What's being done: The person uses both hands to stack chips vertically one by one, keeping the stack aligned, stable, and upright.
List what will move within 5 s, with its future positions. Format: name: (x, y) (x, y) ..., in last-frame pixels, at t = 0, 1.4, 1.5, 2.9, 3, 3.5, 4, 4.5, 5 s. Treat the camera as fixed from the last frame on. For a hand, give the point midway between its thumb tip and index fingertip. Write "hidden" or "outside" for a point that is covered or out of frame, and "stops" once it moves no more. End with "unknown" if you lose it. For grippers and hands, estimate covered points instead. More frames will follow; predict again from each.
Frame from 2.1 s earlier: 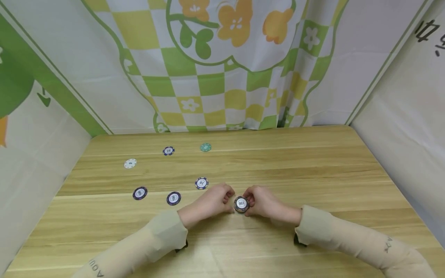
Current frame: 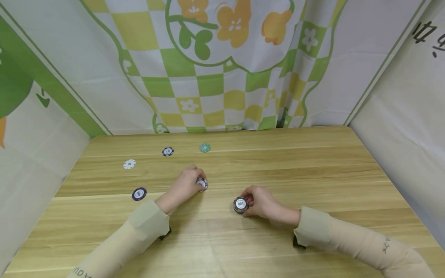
blue and white poker chip: (202, 185) (213, 191) (215, 192) (235, 200) (236, 201) (239, 203) stops
left hand: (199, 183) (211, 186) (212, 187) (226, 194) (227, 194) (230, 197) (232, 198) (228, 189) (219, 168)

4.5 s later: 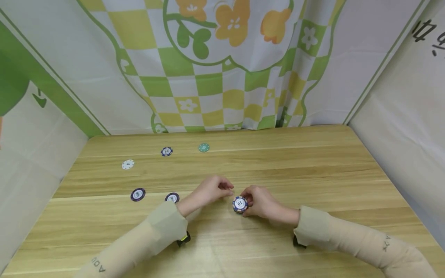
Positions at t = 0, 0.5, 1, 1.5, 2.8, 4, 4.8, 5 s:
green poker chip: (204, 147) (204, 147) hidden hidden (206, 150) (216, 161) (226, 176) (227, 180)
left hand: (227, 190) (218, 168) (211, 152) (205, 147) (200, 151) (211, 157) (222, 175) (223, 179)

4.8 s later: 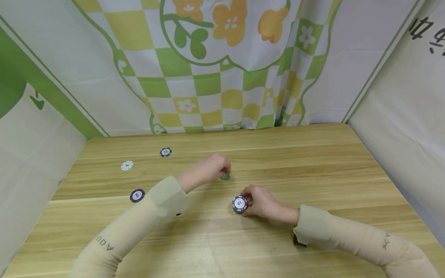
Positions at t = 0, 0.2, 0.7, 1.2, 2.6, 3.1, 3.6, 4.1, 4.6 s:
green poker chip: (225, 176) (226, 180) (227, 189) (230, 196) (239, 202) stops
left hand: (221, 175) (222, 179) (225, 186) (225, 191) (230, 197) (230, 198) (231, 198) (226, 196) (208, 194)

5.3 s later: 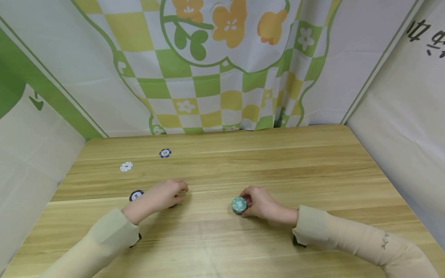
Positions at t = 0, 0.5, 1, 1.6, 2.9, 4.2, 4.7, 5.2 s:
purple poker chip: hidden (172, 200) (172, 202) (172, 204) (191, 202) (226, 198) (233, 200) (236, 201)
left hand: (182, 194) (171, 198) (170, 199) (171, 203) (190, 199) (218, 192) (223, 194) (227, 196)

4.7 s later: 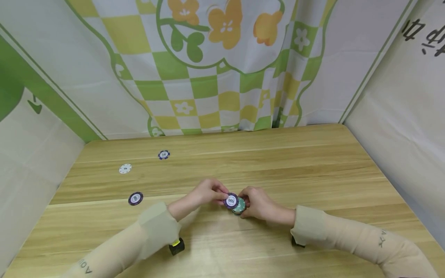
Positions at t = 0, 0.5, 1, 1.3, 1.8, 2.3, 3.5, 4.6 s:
left hand: (222, 195) (225, 196) (228, 197) (228, 198) (228, 197) (219, 194) (171, 184) (140, 192)

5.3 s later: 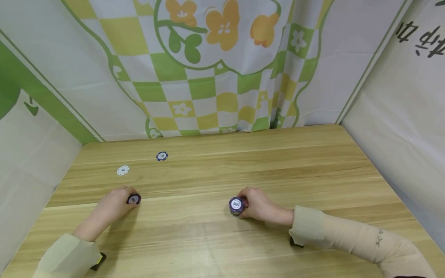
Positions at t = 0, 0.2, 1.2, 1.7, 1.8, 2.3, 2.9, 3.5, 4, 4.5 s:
purple poker chip: (133, 200) (134, 200) (136, 202) (145, 202) (145, 202) (158, 201) (176, 200) (193, 202) (206, 205) (218, 206)
left hand: (134, 198) (134, 198) (134, 197) (142, 198) (142, 198) (155, 198) (173, 197) (189, 200) (201, 200) (211, 200)

